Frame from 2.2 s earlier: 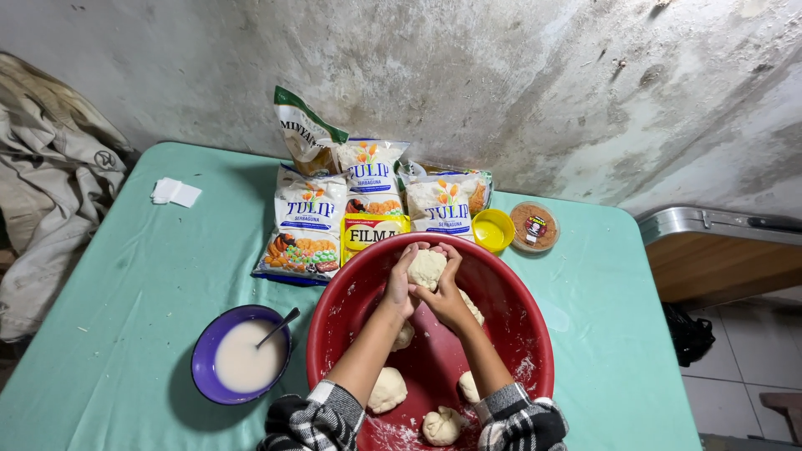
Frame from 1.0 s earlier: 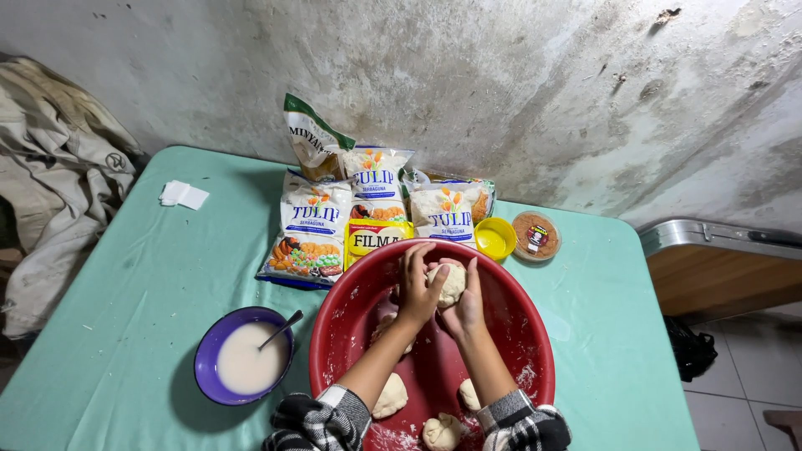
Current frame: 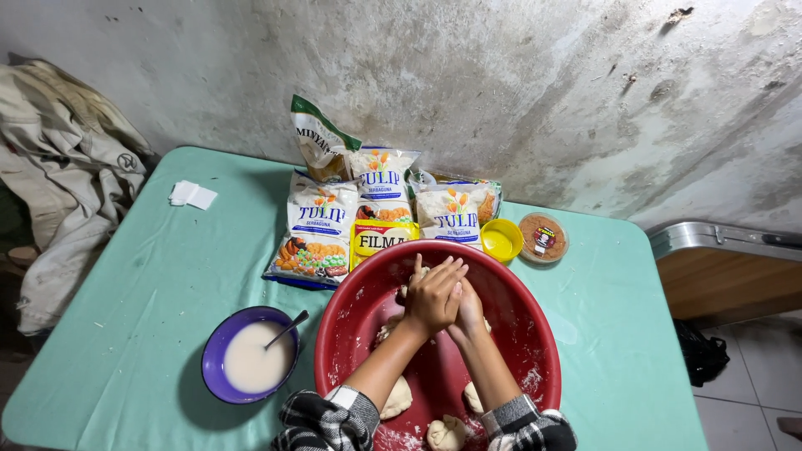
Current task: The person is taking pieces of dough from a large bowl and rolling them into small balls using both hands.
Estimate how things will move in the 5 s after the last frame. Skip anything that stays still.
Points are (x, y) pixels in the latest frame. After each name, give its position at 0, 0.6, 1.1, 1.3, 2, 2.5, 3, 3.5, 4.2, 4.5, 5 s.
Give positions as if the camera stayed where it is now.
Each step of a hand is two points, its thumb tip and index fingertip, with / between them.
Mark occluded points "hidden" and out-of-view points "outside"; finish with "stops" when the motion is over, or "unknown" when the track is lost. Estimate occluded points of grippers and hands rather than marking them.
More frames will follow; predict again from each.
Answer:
white dough ball: hidden (458, 286) (438, 283) (441, 290) (430, 287) (439, 290) (434, 292) (431, 293) (436, 278) (440, 284) (438, 288)
left hand: (459, 285)/(469, 268) (426, 256)/(439, 263) (424, 258)/(440, 265) (434, 260)/(442, 268) (419, 257)/(425, 273) (434, 264)/(438, 285) (433, 263)/(436, 267) (437, 263)/(441, 270) (416, 256)/(428, 251) (437, 255)/(439, 282) (433, 266)/(441, 277)
right hand: (461, 261)/(446, 255) (455, 271)/(455, 261) (455, 266)/(448, 262) (462, 261)/(445, 272) (440, 268)/(437, 292) (452, 269)/(445, 287) (448, 274)/(437, 273) (449, 270)/(430, 252) (450, 266)/(449, 270) (451, 268)/(448, 278) (455, 272)/(441, 283)

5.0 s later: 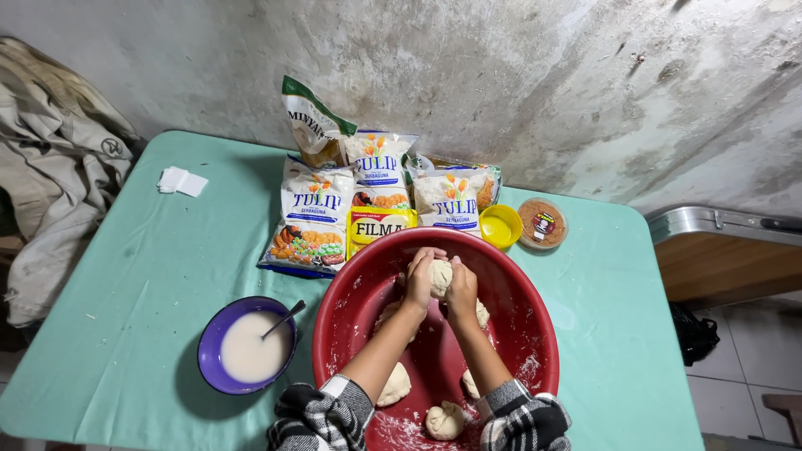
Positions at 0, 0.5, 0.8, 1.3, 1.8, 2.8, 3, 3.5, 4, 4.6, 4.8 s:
white dough ball: (439, 277) (441, 280) (441, 281) (438, 279) (436, 276) (433, 268) (432, 271) (431, 275) (432, 272) (433, 268) (421, 269)
left hand: (433, 254)/(441, 265) (436, 258)/(444, 268) (435, 257)/(443, 267) (435, 254)/(444, 264) (431, 249)/(441, 259) (426, 238)/(439, 252) (428, 242)/(439, 258) (425, 241)/(437, 248) (431, 243)/(439, 243) (427, 238)/(442, 246) (413, 235)/(424, 243)
right hand: (456, 261)/(442, 272) (463, 254)/(444, 264) (467, 256)/(450, 241) (466, 259)/(460, 251) (451, 260)/(428, 259) (437, 260)/(432, 247) (443, 259)/(432, 257) (457, 257)/(443, 268) (439, 259)/(433, 265) (457, 252)/(435, 249) (431, 261)/(428, 236)

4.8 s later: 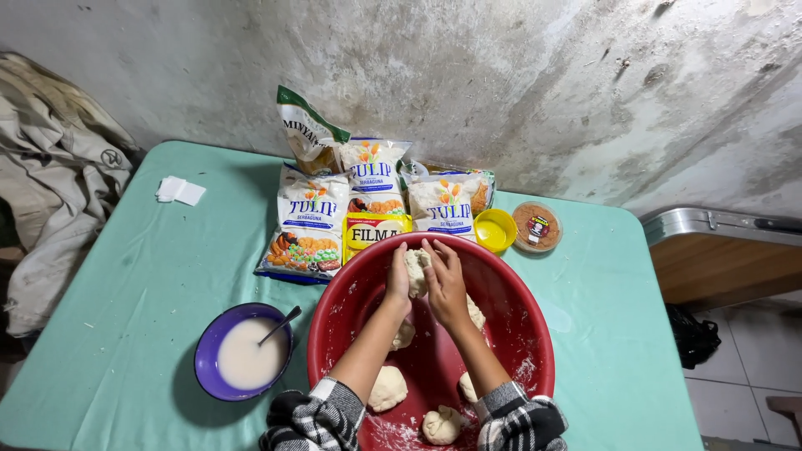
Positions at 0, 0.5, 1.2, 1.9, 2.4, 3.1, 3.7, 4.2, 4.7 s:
white dough ball: (417, 272) (426, 271) (439, 274) (444, 278) (441, 287) (452, 274) (451, 275) (457, 283) (462, 298)
left hand: (410, 239)/(421, 247) (429, 249)/(427, 253) (444, 255)/(441, 277) (444, 267)/(442, 277) (446, 283)/(437, 265) (473, 297)/(442, 292) (462, 278)/(449, 279) (463, 285)/(458, 283) (467, 290)/(456, 292)
right hand: (427, 264)/(424, 239) (480, 252)/(456, 234) (437, 268)/(438, 299) (481, 247)/(440, 255) (455, 248)/(437, 270) (480, 248)/(454, 252) (456, 254)/(446, 246) (490, 247)/(446, 252) (516, 247)/(490, 275)

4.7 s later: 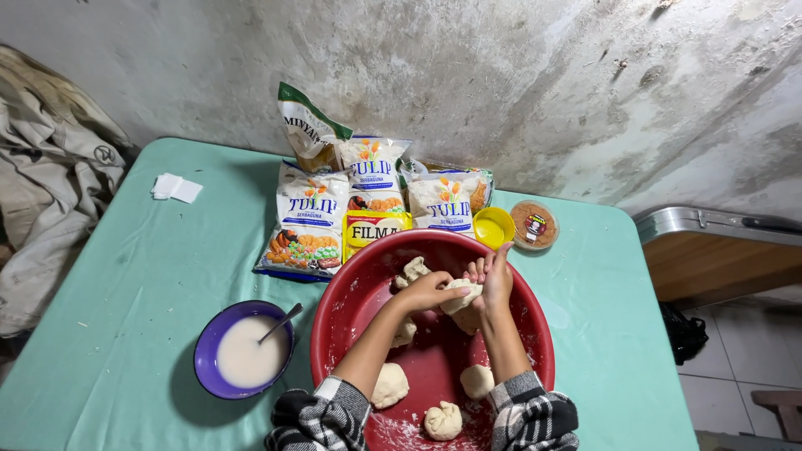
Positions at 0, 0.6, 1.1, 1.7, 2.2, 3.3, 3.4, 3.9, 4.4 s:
white dough ball: (461, 294) (461, 288) (455, 289) (456, 292) (449, 288) (452, 294) (455, 291) (445, 271) (463, 288)
left hand: (467, 287)/(455, 289) (459, 278)/(464, 287) (437, 261)/(440, 280) (446, 275)/(442, 286) (442, 259)/(440, 267) (438, 254)/(452, 267) (449, 258)/(458, 267) (443, 251)/(444, 258) (467, 277)/(454, 268)
right hand: (514, 244)/(489, 272) (489, 242)/(472, 255) (482, 245)/(469, 269) (462, 248)/(459, 271) (456, 250)/(448, 248) (471, 244)/(459, 274) (483, 241)/(457, 275) (486, 244)/(452, 247) (504, 253)/(476, 277)

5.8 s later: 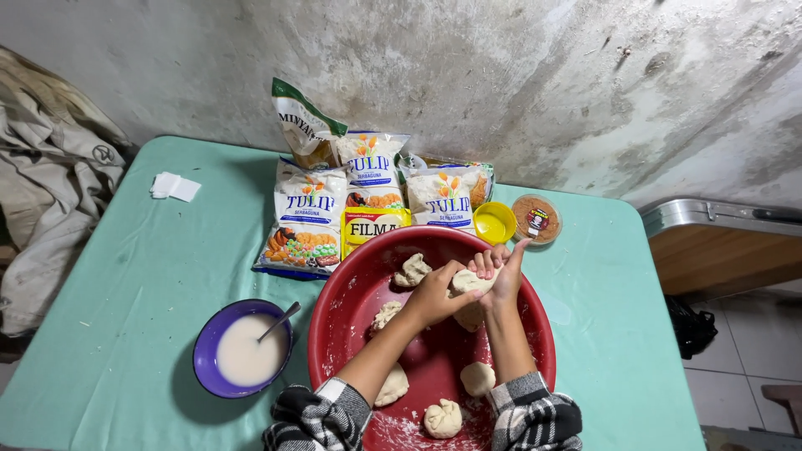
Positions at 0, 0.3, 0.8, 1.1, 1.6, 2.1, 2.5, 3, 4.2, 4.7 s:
white dough ball: (470, 283) (459, 271) (467, 292) (460, 281) (452, 274) (468, 286) (468, 278) (462, 293) hidden (437, 291)
left hand: (480, 296)/(466, 274) (452, 260)/(453, 267) (478, 293)/(466, 304) (475, 319)/(465, 286) (470, 303)/(458, 289) (484, 324)/(477, 293) (480, 293)/(467, 289) (462, 309)/(456, 299) (443, 259)/(464, 240) (448, 220)/(449, 243)
right hand: (531, 240)/(498, 266) (490, 243)/(467, 239) (510, 236)/(488, 257) (492, 237)/(461, 244) (481, 239)/(459, 237) (485, 244)/(461, 246) (516, 239)/(479, 244) (503, 237)/(447, 247) (447, 258)/(431, 272) (463, 249)/(442, 261)

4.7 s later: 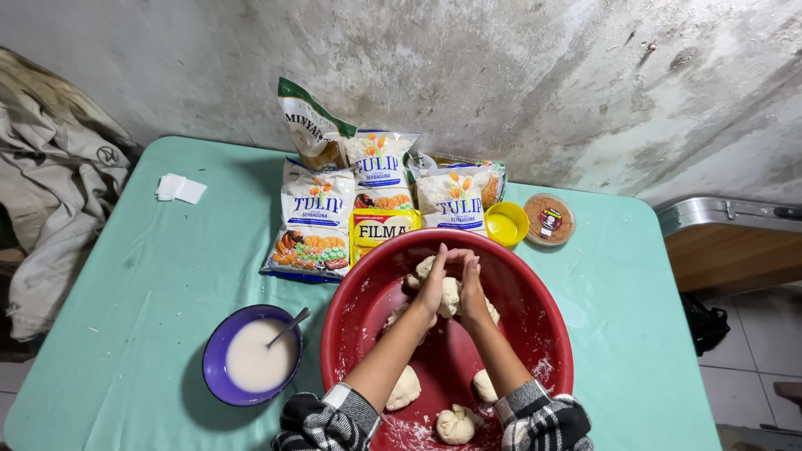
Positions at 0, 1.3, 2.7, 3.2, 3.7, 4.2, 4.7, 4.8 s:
white dough ball: (449, 296) (456, 296) (444, 279) (443, 266) (435, 265) (430, 259) (431, 262) (435, 264)
left hand: (461, 224)/(460, 244) (451, 256)/(463, 252) (442, 252)/(447, 259) (432, 240)/(444, 247) (445, 248)/(439, 246) (425, 237)/(438, 248) (430, 241)/(440, 249) (436, 240)/(441, 250)
right hand: (475, 252)/(453, 264) (470, 242)/(453, 274) (477, 245)/(454, 243) (469, 244)/(453, 238) (456, 248)/(444, 238) (438, 267)/(436, 239) (443, 259)/(438, 243) (442, 256)/(438, 237)

